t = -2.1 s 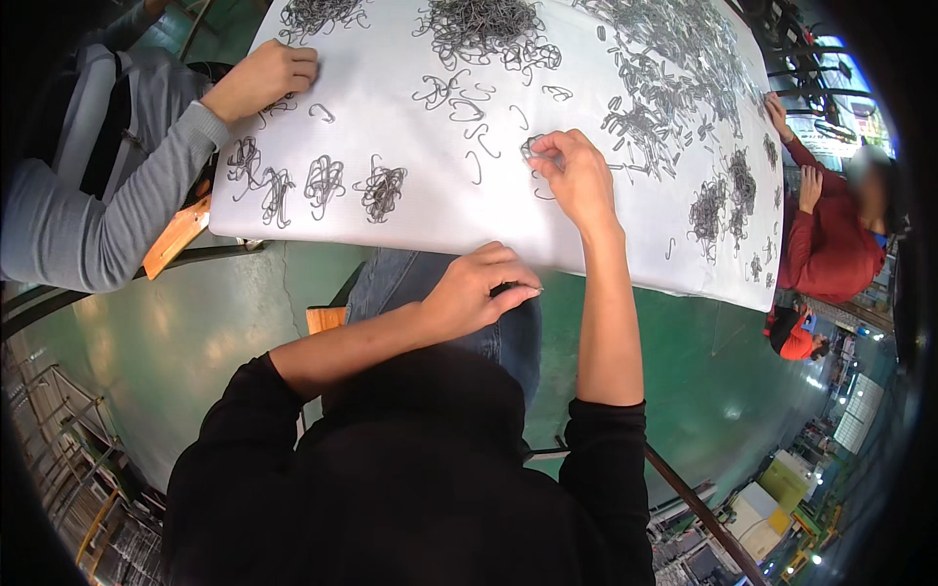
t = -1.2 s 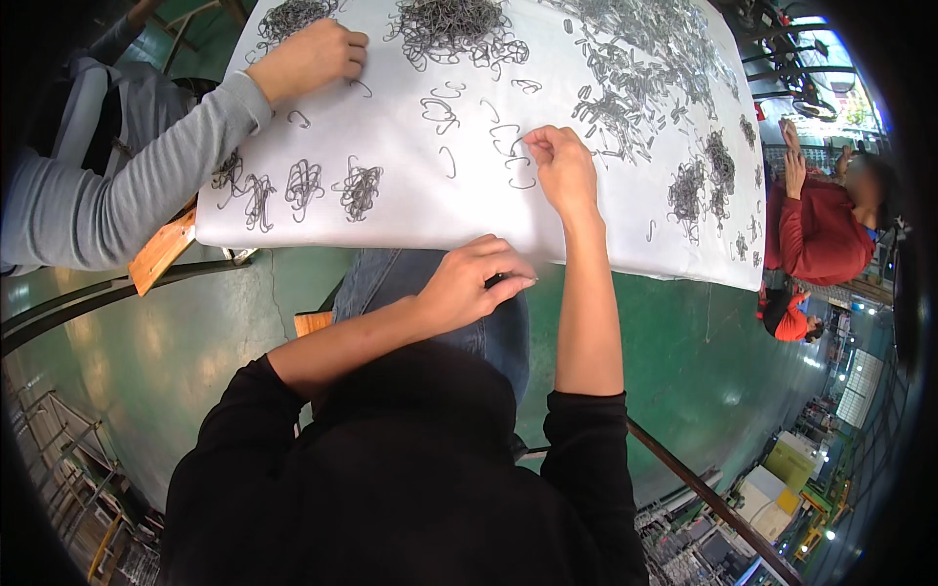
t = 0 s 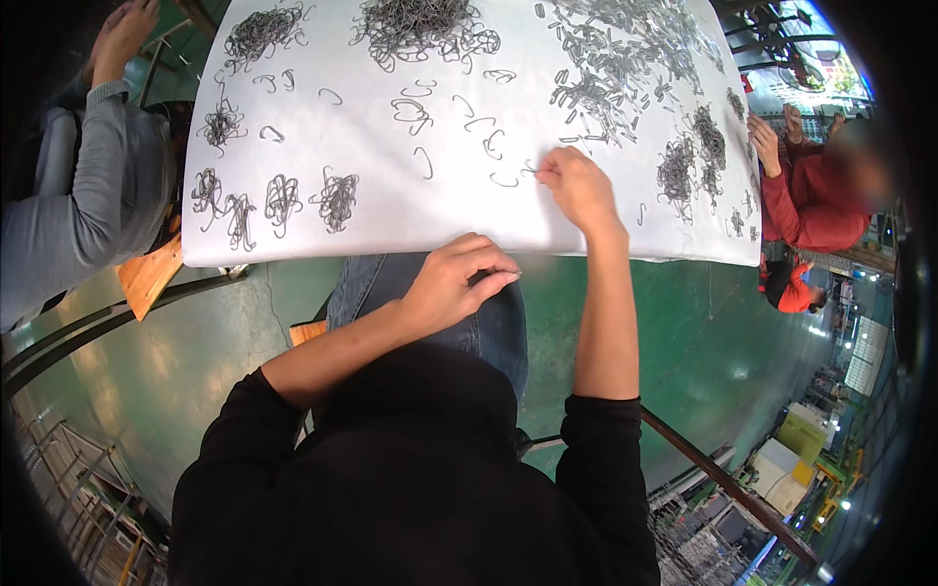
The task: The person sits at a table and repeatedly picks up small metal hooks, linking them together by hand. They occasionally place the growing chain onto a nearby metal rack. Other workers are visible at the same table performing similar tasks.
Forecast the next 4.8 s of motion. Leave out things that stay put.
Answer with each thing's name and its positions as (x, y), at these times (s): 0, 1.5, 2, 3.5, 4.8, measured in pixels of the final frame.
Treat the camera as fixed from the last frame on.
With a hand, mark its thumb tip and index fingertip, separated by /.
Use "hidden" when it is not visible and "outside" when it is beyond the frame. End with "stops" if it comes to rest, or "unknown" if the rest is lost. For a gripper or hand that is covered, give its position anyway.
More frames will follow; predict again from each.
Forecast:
small metal hook: (463, 104) (463, 104) (537, 202) (570, 286) hidden
left hand: (507, 279)/(511, 271) (513, 291)/(516, 283) (520, 282)/(522, 275) (560, 162)/(559, 152) (511, 264)/(513, 255)
right hand: (538, 173)/(544, 168) (477, 111)/(485, 107) (548, 205)/(547, 199) (557, 288)/(566, 286) (428, 122)/(426, 115)

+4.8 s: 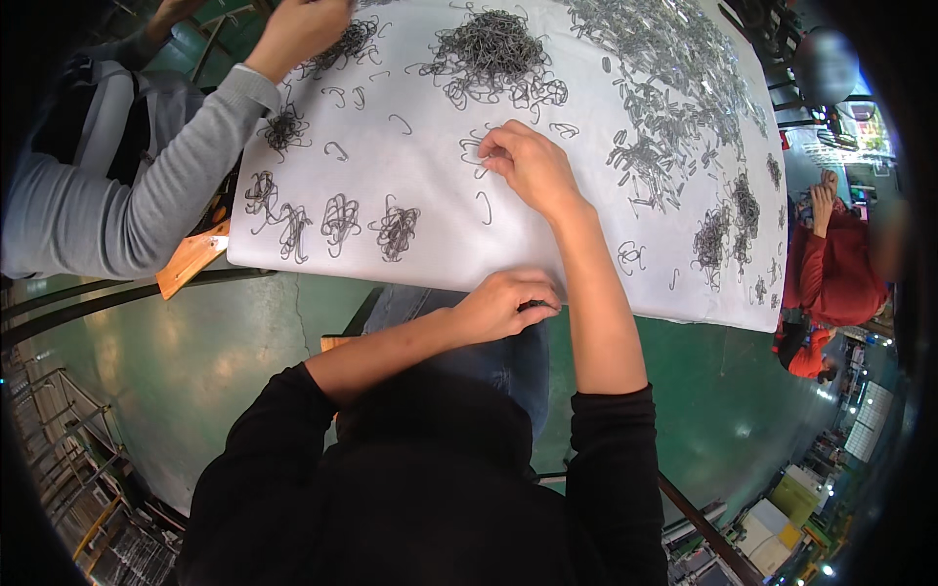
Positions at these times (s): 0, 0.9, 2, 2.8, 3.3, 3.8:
small metal hook: hidden hidden (507, 166) (502, 162) (492, 156) (590, 306)
right hand: (491, 165)/(490, 158) (556, 180)/(552, 163) (628, 231)/(633, 231) (509, 160)/(517, 162) (500, 155)/(513, 157) (595, 293)/(603, 289)

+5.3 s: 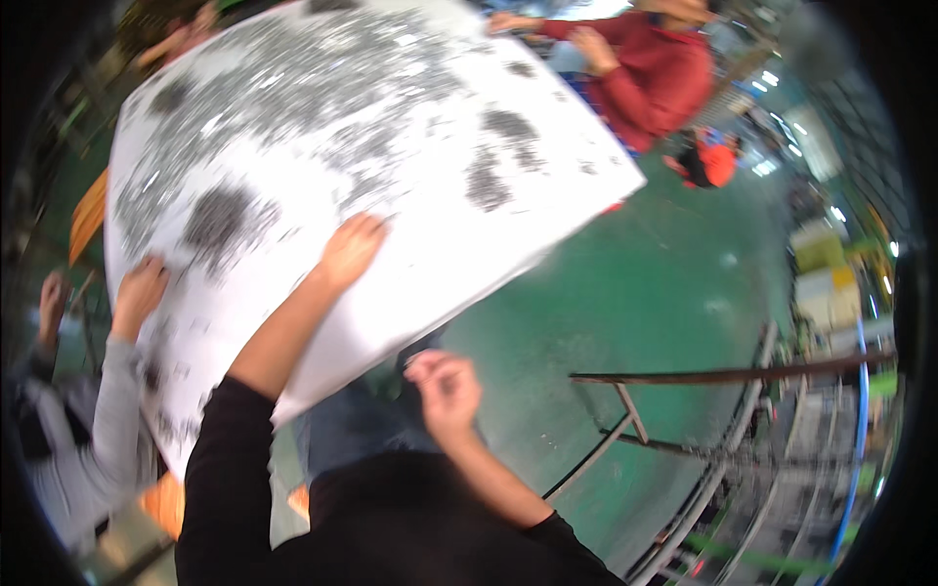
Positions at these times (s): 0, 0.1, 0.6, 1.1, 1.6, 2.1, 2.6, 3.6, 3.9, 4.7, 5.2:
small metal hook: (409, 368) (409, 365) (397, 351) (388, 359) hidden hidden hidden hidden hidden hidden hidden
small tangle of metal hooks: hidden hidden hidden hidden (280, 241) (264, 240) (304, 265) (294, 303) (295, 279) stops
small metal hook: hidden hidden hidden hidden hidden hidden hidden hidden (302, 287) (420, 357) (414, 366)
left hand: (373, 240)/(382, 229) (369, 238)/(376, 229) (390, 338)/(390, 331) (380, 349)/(381, 344) (392, 371)/(392, 362) (385, 369)/(383, 362) (388, 372)/(386, 365) (390, 378)/(388, 370) (390, 376)/(390, 369) (407, 375)/(408, 359) (379, 224)/(381, 215)
right hand: (418, 366)/(432, 373) (417, 366)/(428, 374) (406, 364)/(416, 366) (394, 367)/(407, 373) (410, 308)/(416, 302) (282, 269)/(268, 246) (316, 253)/(311, 242) (277, 299)/(288, 288) (304, 288)/(310, 285) (426, 365)/(448, 354) (420, 372)/(439, 367)

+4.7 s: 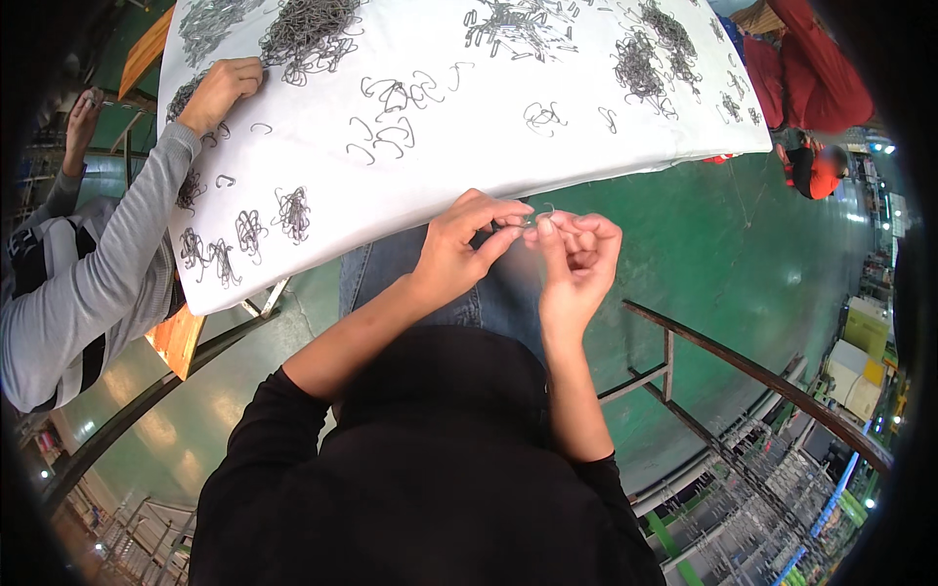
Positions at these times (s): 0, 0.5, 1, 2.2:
small metal hook: (541, 214) (529, 222) (514, 220) hidden
left hand: (515, 230)/(524, 211) (511, 64)/(515, 56) (511, 169)/(510, 164) (481, 211)/(485, 200)
right hand: (547, 224)/(575, 221) (532, 231)/(559, 233) (522, 224)/(542, 226) (478, 107)/(480, 95)

